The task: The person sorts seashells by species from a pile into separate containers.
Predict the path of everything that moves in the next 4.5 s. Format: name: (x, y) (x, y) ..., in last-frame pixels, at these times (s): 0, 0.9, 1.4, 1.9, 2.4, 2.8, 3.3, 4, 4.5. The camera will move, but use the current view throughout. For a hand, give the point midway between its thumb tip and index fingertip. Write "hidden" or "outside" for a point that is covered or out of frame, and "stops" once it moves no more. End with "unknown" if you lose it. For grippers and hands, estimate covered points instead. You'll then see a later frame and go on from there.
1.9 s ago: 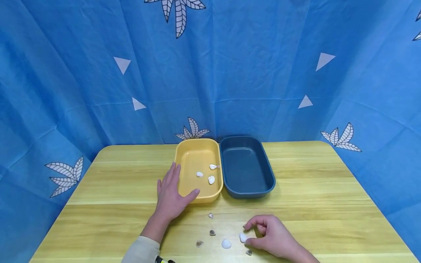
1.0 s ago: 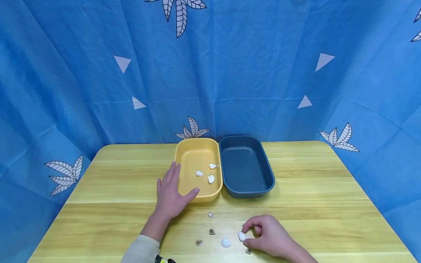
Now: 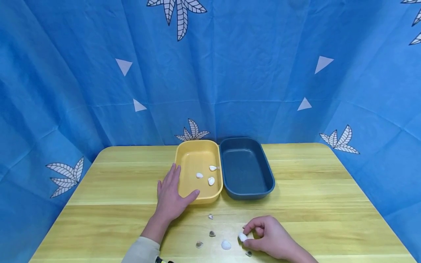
small white clam shell: (243, 237) (236, 220) (231, 204) (221, 186) (214, 166) (206, 156) (204, 150) (201, 149) (200, 150)
right hand: (245, 237) (238, 221) (234, 205) (224, 188) (216, 168) (209, 158) (206, 151) (204, 151) (203, 152)

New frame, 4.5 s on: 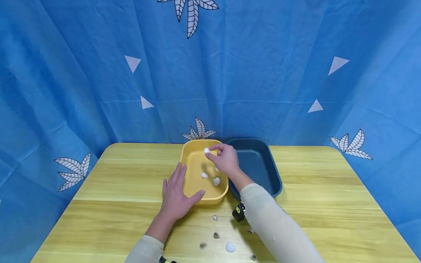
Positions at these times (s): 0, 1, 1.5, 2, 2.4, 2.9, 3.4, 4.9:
small white clam shell: (207, 150) (208, 167) stops
right hand: (209, 152) (217, 153) (222, 165) (228, 187) (231, 205) (231, 231) (229, 247) (230, 248)

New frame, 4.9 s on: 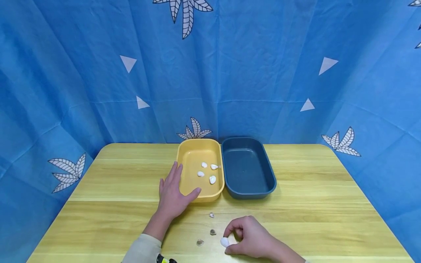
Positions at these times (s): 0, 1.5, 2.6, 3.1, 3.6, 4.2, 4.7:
round white clam shell: (225, 242) (226, 242) (219, 195) (211, 168) (201, 154) (199, 150) (196, 151)
right hand: (226, 243) (226, 243) (220, 196) (212, 169) (202, 154) (200, 149) (197, 151)

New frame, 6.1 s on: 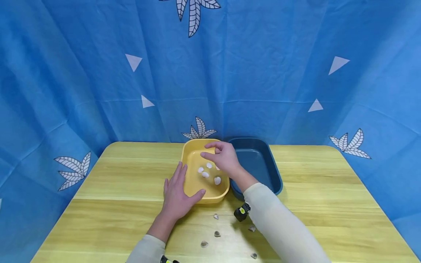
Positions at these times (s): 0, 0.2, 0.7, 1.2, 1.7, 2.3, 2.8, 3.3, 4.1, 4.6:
right hand: (205, 150) (208, 151) (222, 162) (239, 181) (247, 202) (253, 217) (255, 223) (254, 226) (253, 229) (255, 223)

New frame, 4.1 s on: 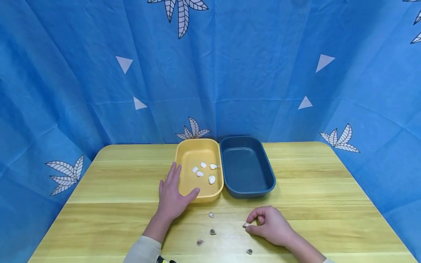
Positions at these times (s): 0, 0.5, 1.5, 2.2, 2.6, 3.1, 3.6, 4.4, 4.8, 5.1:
small brown and cream shell: (246, 225) (247, 219) (246, 163) (248, 147) (248, 149) (250, 171) stops
right hand: (247, 225) (248, 219) (248, 165) (250, 149) (250, 150) (249, 151) (253, 154) (258, 185) (259, 212) (255, 228)

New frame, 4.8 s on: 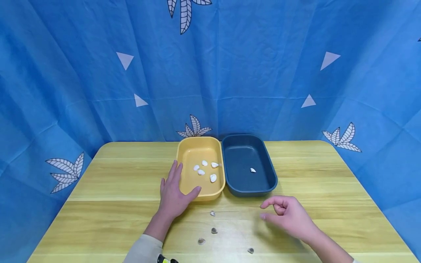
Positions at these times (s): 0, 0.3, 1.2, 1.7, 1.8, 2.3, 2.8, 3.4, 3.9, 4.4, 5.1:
small grey-brown shell: (251, 251) (251, 251) (251, 251) (251, 251) (251, 251) (248, 251) (248, 250) (248, 250) (251, 232) (251, 206) (249, 173)
right hand: (262, 211) (257, 227) (252, 242) (251, 250) (251, 251) (250, 252) (250, 250) (250, 249) (253, 233) (253, 207) (250, 174)

